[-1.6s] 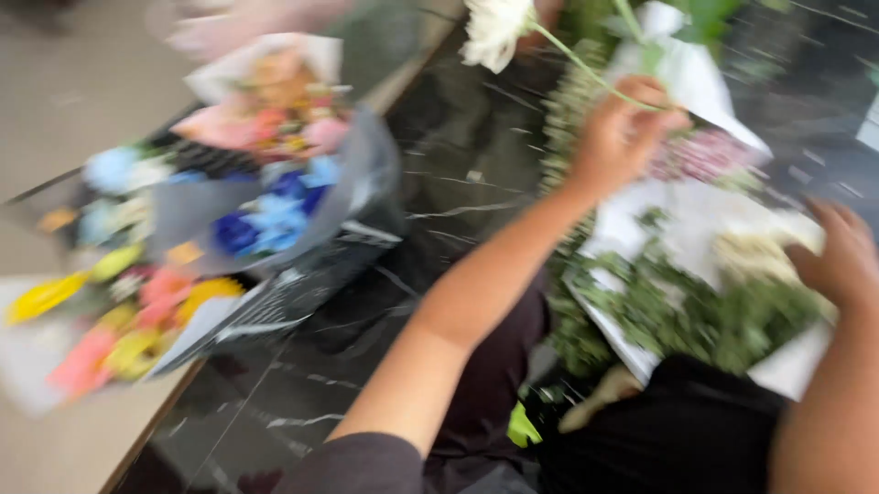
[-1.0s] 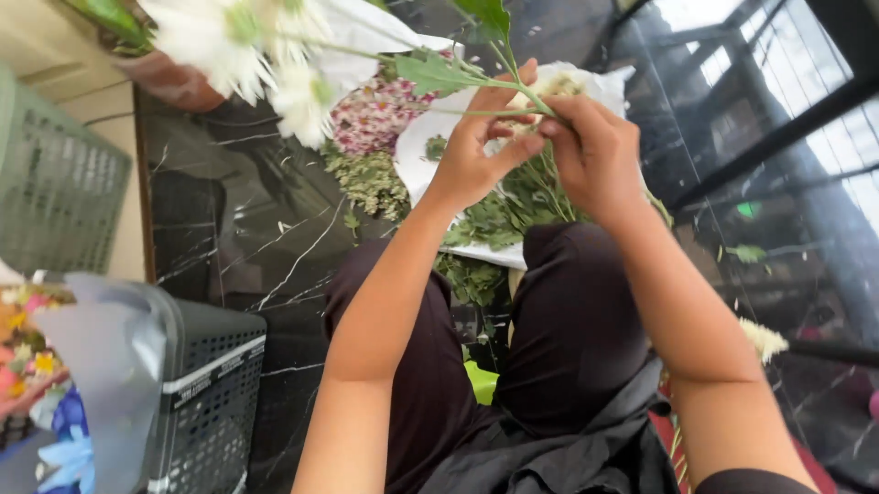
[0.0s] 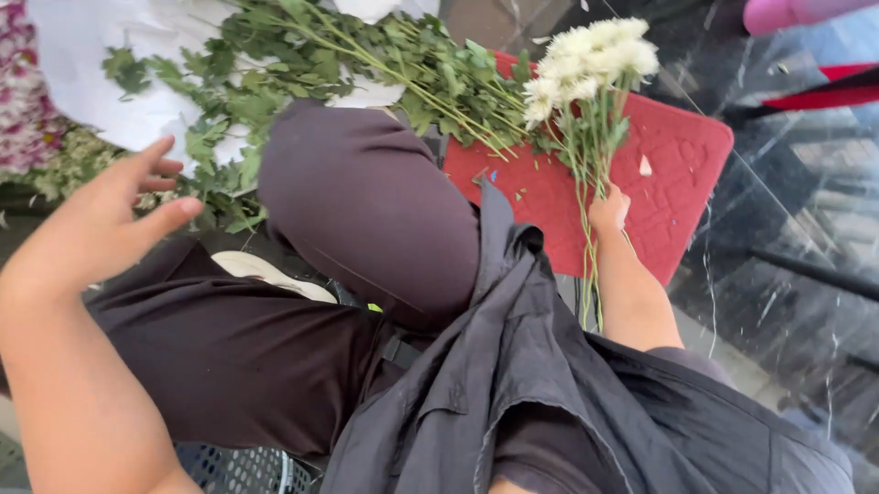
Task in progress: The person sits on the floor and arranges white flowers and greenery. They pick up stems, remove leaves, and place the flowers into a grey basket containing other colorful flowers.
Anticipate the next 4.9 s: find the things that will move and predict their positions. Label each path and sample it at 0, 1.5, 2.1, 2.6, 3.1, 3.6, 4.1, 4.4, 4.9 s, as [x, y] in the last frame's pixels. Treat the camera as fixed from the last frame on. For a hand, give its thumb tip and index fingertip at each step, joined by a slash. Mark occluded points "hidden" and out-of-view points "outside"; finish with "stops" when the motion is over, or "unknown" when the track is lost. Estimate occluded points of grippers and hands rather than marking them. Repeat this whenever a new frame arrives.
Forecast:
small white chrysanthemum stem: hidden hidden outside outside [82, 156] hidden hidden hidden hidden
left hand: [199, 200]/[166, 130] outside outside outside outside outside outside outside outside
right hand: [602, 199]/[614, 179] outside outside [379, 30]/[395, 41] outside outside outside outside [80, 132]/[122, 126]

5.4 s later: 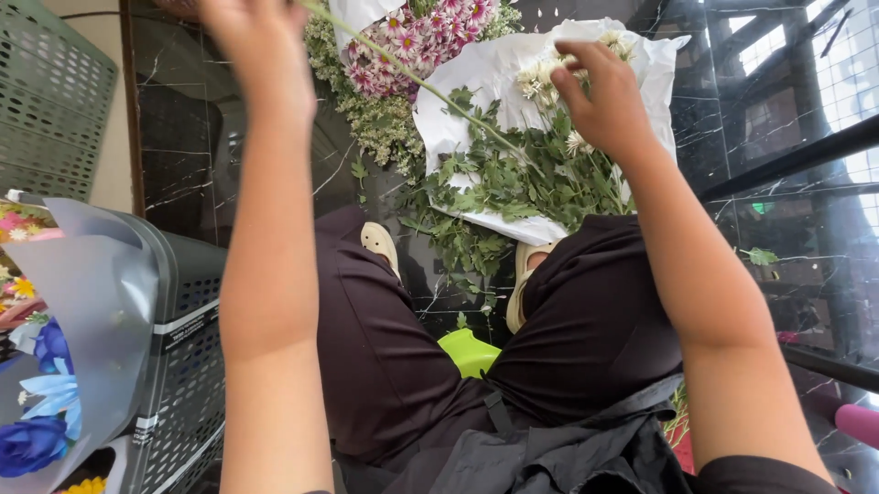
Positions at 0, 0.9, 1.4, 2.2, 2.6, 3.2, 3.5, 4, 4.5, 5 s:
white chrysanthemum stem: [371, 48] [508, 11] [638, 293] [706, 442] hidden hidden hidden hidden hidden hidden
white chrysanthemum stem: hidden hidden hidden hidden hidden [648, 221] [641, 176] [523, 77] [425, 21] [456, 21]
left hand: outside outside [534, 69]/[544, 75] [526, 181]/[509, 151] [457, 171]/[448, 142] [443, 193]/[439, 168] [490, 157]/[489, 149] [479, 48]/[470, 41] [455, 38]/[456, 38] [468, 34]/[468, 35]
right hand: [556, 72]/[557, 46] [553, 72]/[541, 76] unknown

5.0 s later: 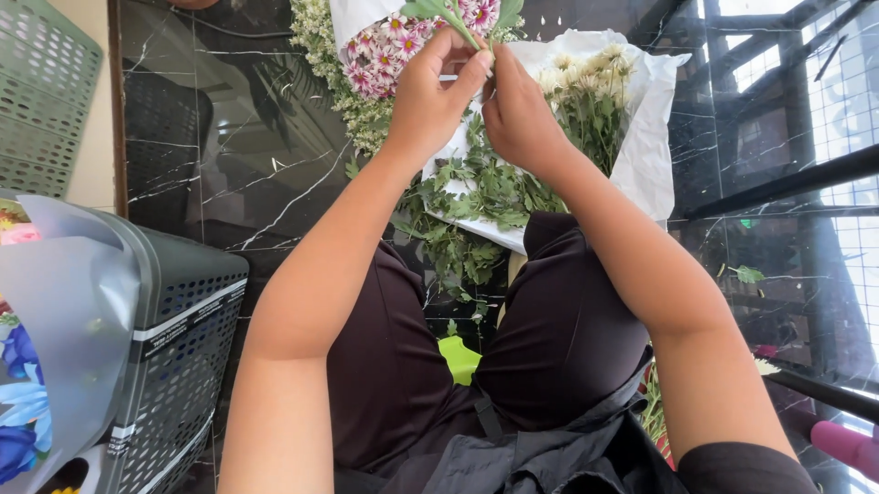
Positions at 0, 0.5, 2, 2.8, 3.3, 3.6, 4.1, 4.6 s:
white chrysanthemum stem: [474, 41] [449, 46] [270, 48] [576, 152] [793, 319] [812, 416] [746, 456] [642, 448]
left hand: [486, 56]/[486, 57] [491, 71]/[486, 68] [104, 19]/[103, 7] [493, 33]/[494, 34] unknown
right hand: [487, 90]/[477, 57] [494, 63]/[499, 65] [527, 171]/[535, 184] [700, 298]/[658, 241] [794, 372]/[773, 360] [797, 431]/[793, 424] [719, 477]/[708, 465] [629, 470]/[629, 471]

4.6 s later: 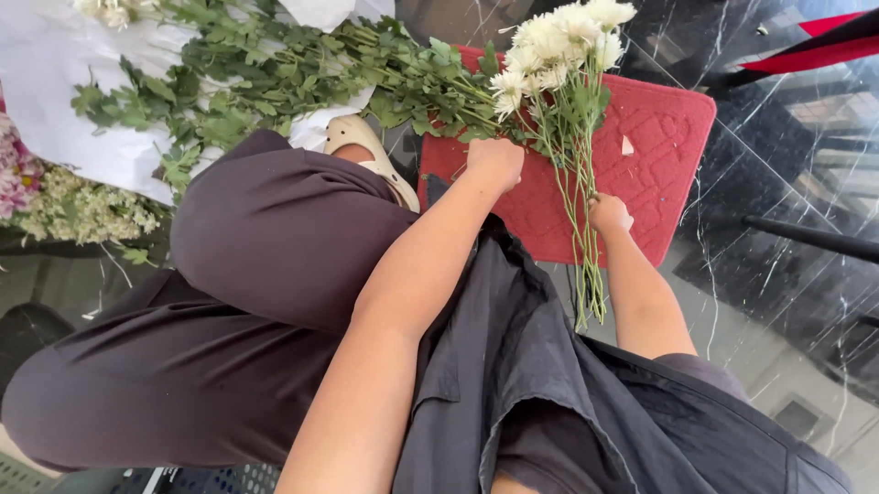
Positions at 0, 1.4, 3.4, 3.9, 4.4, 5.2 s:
white chrysanthemum stem: hidden outside hidden hidden hidden [592, 147]
left hand: [516, 180]/[507, 168] outside/[18, 263] unknown
right hand: [591, 199]/[595, 198] [260, 11]/[265, 11] [120, 193]/[136, 174] outside unknown

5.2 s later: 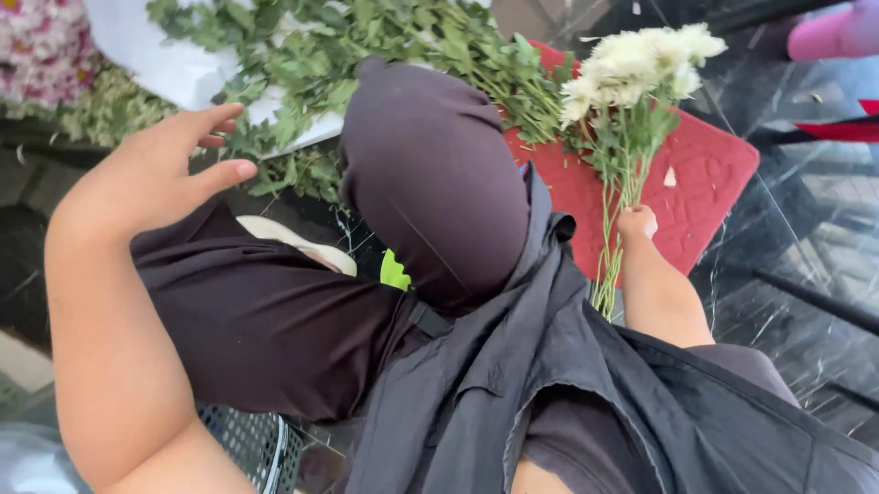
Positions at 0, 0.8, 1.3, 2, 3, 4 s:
left hand: [253, 168]/[239, 105] [183, 254]/[157, 191] [174, 248]/[141, 183] outside outside outside
right hand: [629, 210]/[632, 211] [399, 48]/[410, 28] outside outside outside outside

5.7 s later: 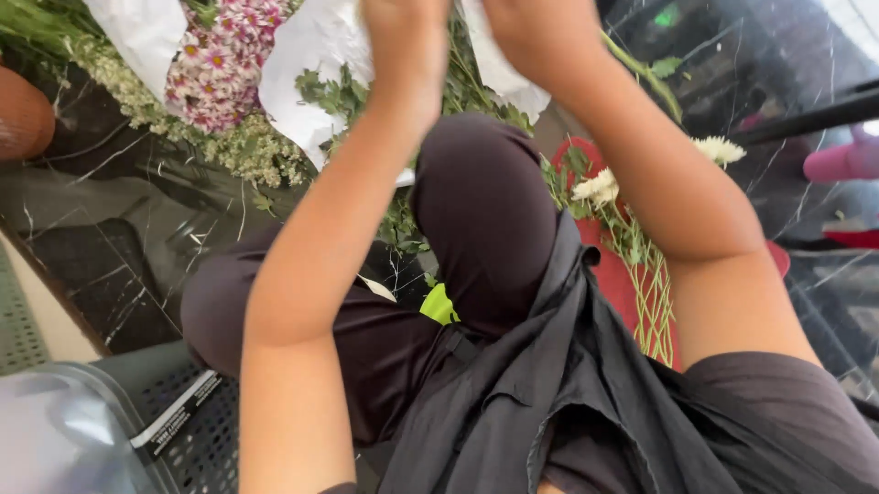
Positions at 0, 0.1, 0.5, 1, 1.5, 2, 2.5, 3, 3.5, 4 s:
white chrysanthemum stem: hidden hidden [702, 236] [676, 247] hidden hidden hidden hidden hidden hidden
white chrysanthemum stem: hidden hidden hidden hidden hidden [381, 18] [123, 21] [74, 80] outside [68, 46]
left hand: outside [542, 50]/[537, 18] [531, 128]/[532, 97] [513, 135]/[515, 112] [431, 131]/[428, 95] [286, 21]/[283, 6] [145, 21]/outside outside outside [44, 25]/[26, 35]

